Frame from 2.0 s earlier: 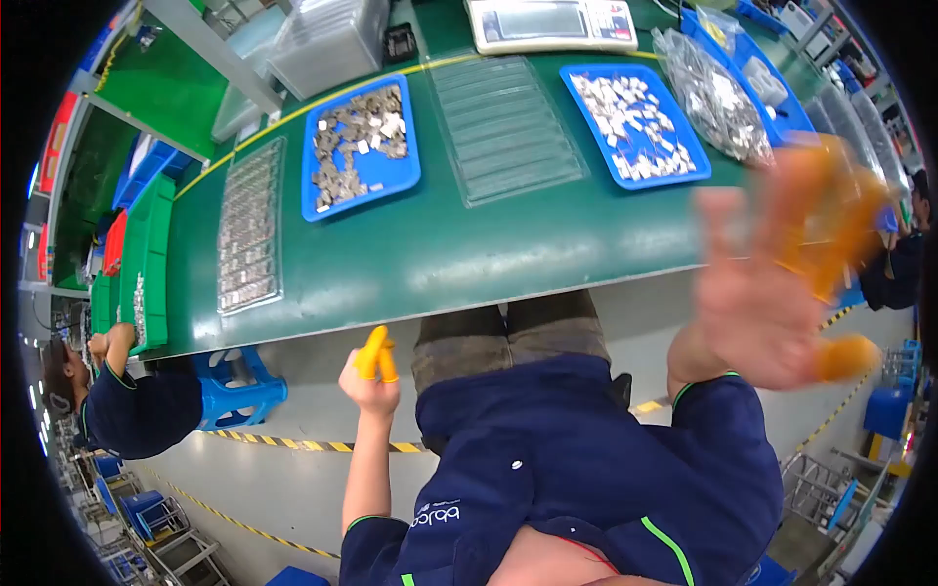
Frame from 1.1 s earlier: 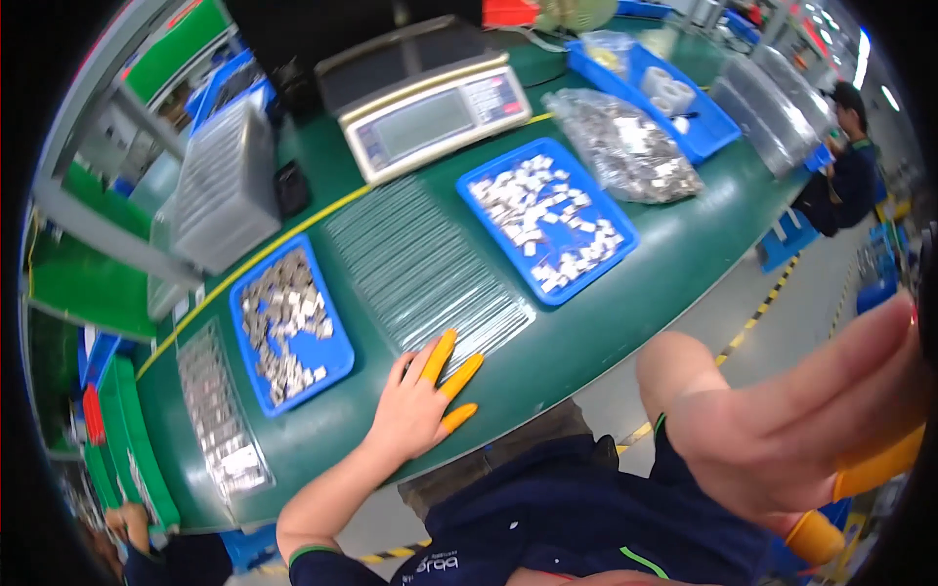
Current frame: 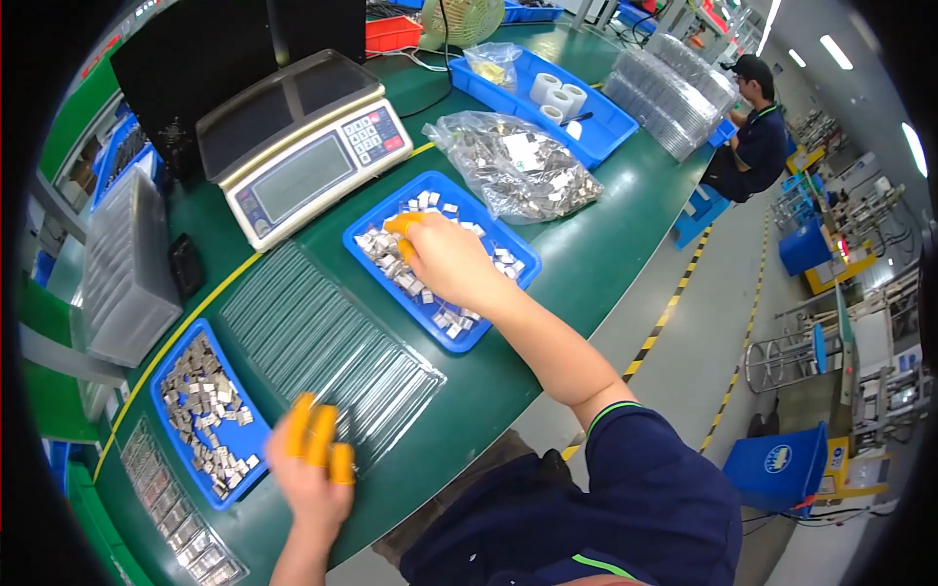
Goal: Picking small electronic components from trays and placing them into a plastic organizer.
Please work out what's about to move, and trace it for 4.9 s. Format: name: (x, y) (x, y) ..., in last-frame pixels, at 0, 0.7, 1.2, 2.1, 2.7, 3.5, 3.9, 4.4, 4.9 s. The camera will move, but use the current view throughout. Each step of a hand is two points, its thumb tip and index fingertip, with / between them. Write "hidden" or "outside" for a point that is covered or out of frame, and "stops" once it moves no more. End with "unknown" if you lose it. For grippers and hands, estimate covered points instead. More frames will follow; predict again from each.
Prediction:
small metal connector shell: hidden hidden hidden hidden (299, 409) (297, 401) (309, 405) (285, 393) (291, 402)
small white connector insert: hidden hidden hidden (315, 357) (321, 371) (318, 397) (316, 387) (313, 373) (314, 382)
left hand: (338, 447)/(321, 410) (211, 423)/(200, 412) (211, 424)/(199, 415) (307, 411)/(289, 391) (302, 415)/(289, 403) (309, 416)/(292, 401) (313, 418)/(299, 402) (300, 405)/(279, 387) (307, 411)/(287, 390)
right hand: (407, 250)/(399, 229) (432, 244)/(425, 224) (426, 228)/(414, 209) (322, 368)/(306, 350) (326, 383)/(321, 363) (330, 403)/(314, 383) (336, 392)/(313, 385) (327, 377)/(317, 363) (327, 384)/(317, 370)

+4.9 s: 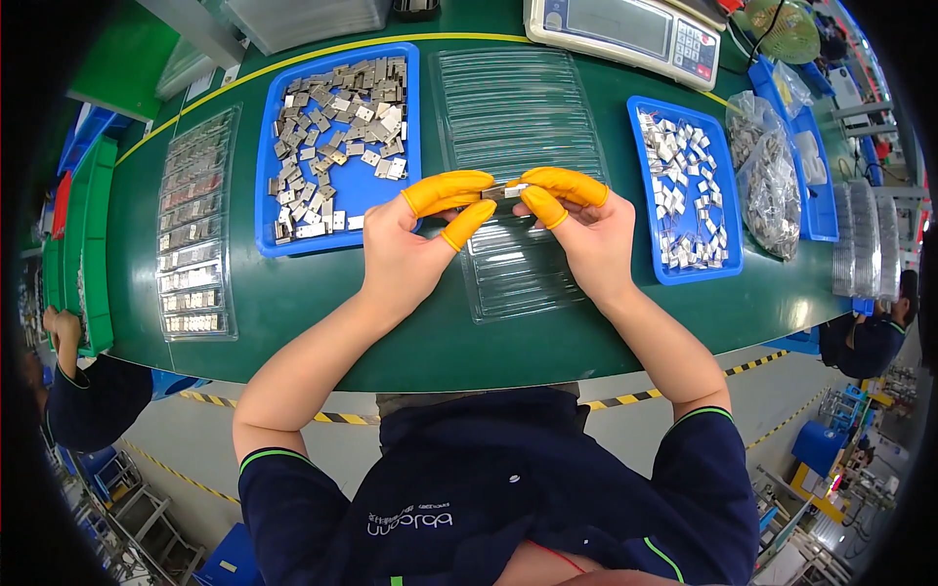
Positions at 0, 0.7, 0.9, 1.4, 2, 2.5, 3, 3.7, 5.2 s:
clear ribbed plastic organizer tray: (522, 168) (522, 168) (522, 168) (522, 168) (522, 168) hidden hidden (539, 268) (539, 268)
small metal connector shell: (494, 192) (495, 196) (499, 201) (504, 206) (524, 185) (493, 136) (465, 148) stops
left hand: (483, 213)/(478, 175) (487, 215)/(479, 185) (486, 223)/(481, 192) (485, 224)/(483, 195) (506, 239)/(502, 185) unknown
right hand: (531, 203)/(526, 182) (530, 206)/(528, 189) (524, 212)/(522, 196) (520, 217)/(520, 199) (539, 201)/(540, 181) (522, 148)/(517, 131) (500, 158)/(494, 135) (651, 197)/(696, 162) (684, 135)/(687, 115)

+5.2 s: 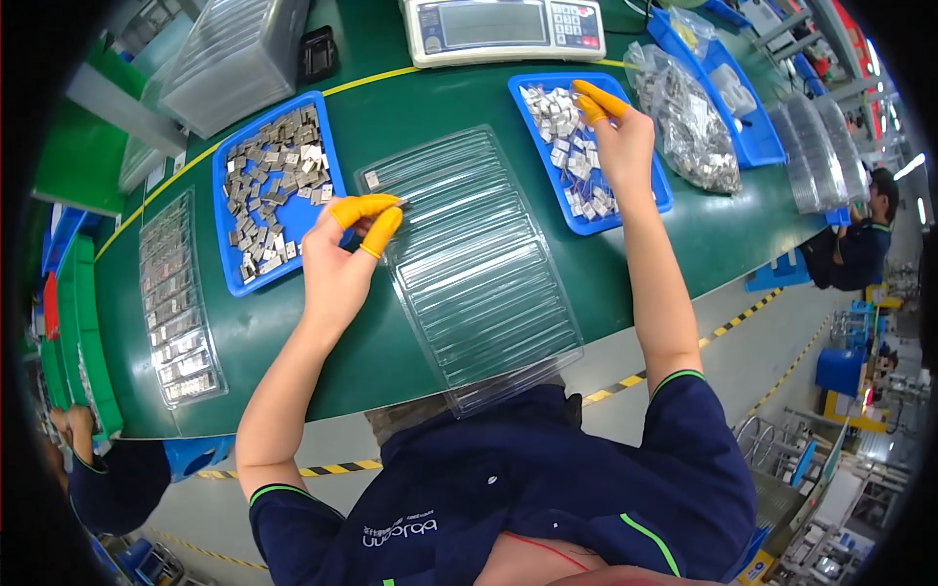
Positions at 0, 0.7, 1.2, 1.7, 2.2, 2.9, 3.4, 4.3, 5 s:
small metal connector shell: (402, 202) (427, 213) (429, 215) (436, 215) (450, 239) (416, 163) stops
small white connector insert: (576, 97) (428, 190) (424, 209) (430, 214) (440, 239) hidden hidden hidden hidden
left hand: (390, 221)/(387, 202) (404, 225)/(408, 220) (403, 228)/(405, 219) (406, 229)/(410, 222) (411, 244)/(421, 239) (432, 258)/(411, 208) (430, 257)/(423, 215) (435, 260)/(424, 223) (432, 261)/(423, 223)
right hand: (585, 107)/(584, 87) (445, 194)/(434, 177) (440, 209)/(433, 192) (439, 221)/(432, 200) (436, 244)/(419, 226) (414, 168)/(414, 151) (421, 162)/(421, 148) (416, 157)/(415, 142) (429, 156)/(425, 144)

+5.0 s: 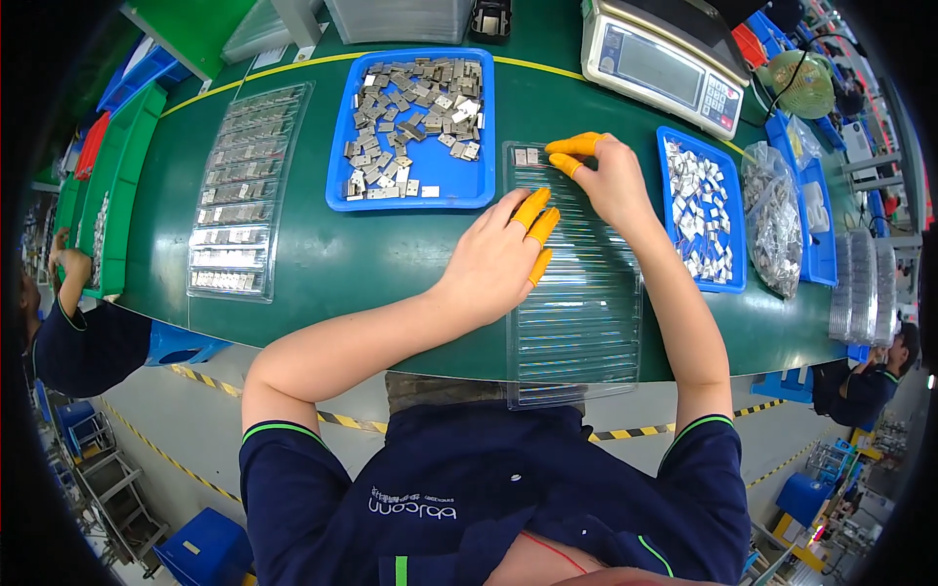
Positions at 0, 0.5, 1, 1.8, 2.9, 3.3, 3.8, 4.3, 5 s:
small metal connector shell: hidden hidden hidden (442, 122) (593, 202) (576, 194) (575, 195) (585, 207) (624, 202)
small white connector insert: hidden hidden hidden hidden (582, 186) (580, 183) (580, 199) (586, 209) hidden
left hand: (537, 257)/(543, 220) (542, 256)/(551, 219) (547, 253)/(559, 216) (423, 135)/(418, 116) (568, 204)/(574, 197) (566, 205)/(570, 190) (559, 203)/(559, 192) (564, 211)/(564, 201) (576, 237)/(584, 207)
right hand: (566, 161)/(565, 148) (633, 166)/(631, 149) (687, 231)/(716, 199) (702, 198)/(714, 198) (595, 206)/(593, 179) (594, 205)/(599, 180) (600, 205)/(594, 192) (592, 220)/(588, 202) (623, 205)/(612, 188)

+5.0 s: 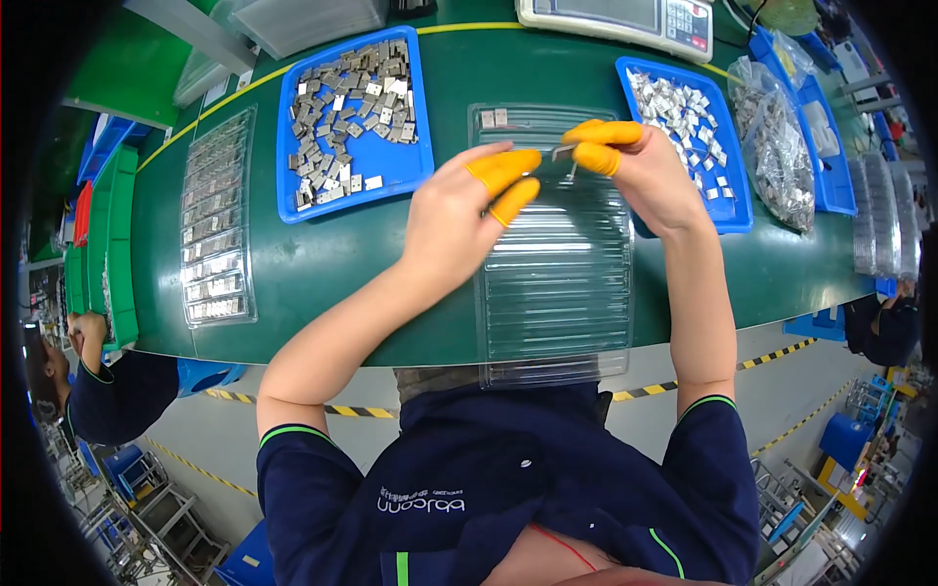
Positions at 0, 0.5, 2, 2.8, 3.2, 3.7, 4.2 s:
small metal connector shell: (563, 149) (505, 121) stops
small metal connector shell: hidden hidden (408, 125) (503, 166) (511, 182) (517, 191) (511, 187)
small white connector insert: hidden hidden (705, 98) (526, 162) (521, 182) (529, 194) hidden
left hand: (532, 198)/(535, 163) (556, 235)/(527, 205) (399, 135)/(390, 120) (491, 178)/(491, 154) (491, 190)/(493, 170) stops
right hand: (576, 152)/(562, 136) (542, 127)/(534, 110) (710, 110)/(715, 105) (541, 169)/(534, 153) (543, 190)/(536, 169) (534, 196)/(524, 178) (527, 192)/(520, 171)

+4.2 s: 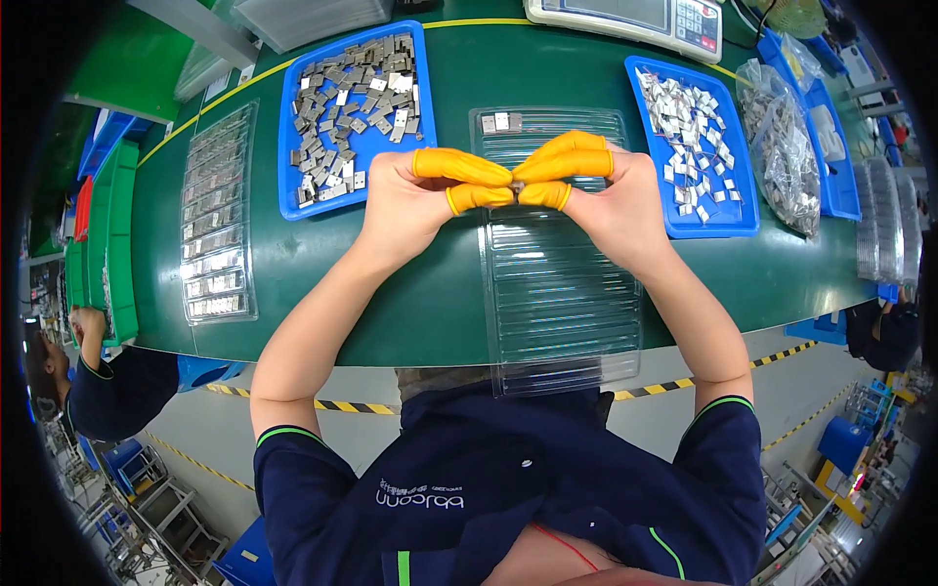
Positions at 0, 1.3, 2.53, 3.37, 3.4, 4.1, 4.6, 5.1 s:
small metal connector shell: (517, 186) (526, 120) stops
small metal connector shell: hidden (408, 117) (507, 168) (512, 182) (512, 178) (517, 168) (552, 115) (541, 121)
small white connector insert: hidden (674, 114) (540, 148) (523, 180) (523, 176) hidden hidden hidden
left hand: (495, 193)/(500, 172) (399, 127)/(388, 111) (495, 182)/(493, 153) (501, 192)/(500, 167) (502, 193)/(501, 169) (508, 186)/(515, 164) (527, 203)/(535, 143) (542, 213)/(521, 141)
right hand: (533, 191)/(527, 170) (691, 128)/(701, 129) (548, 155)/(531, 141) (539, 187)/(541, 165) (538, 188)/(540, 166) (531, 185)/(531, 163) (575, 128)/(576, 111) (573, 132)/(565, 121)

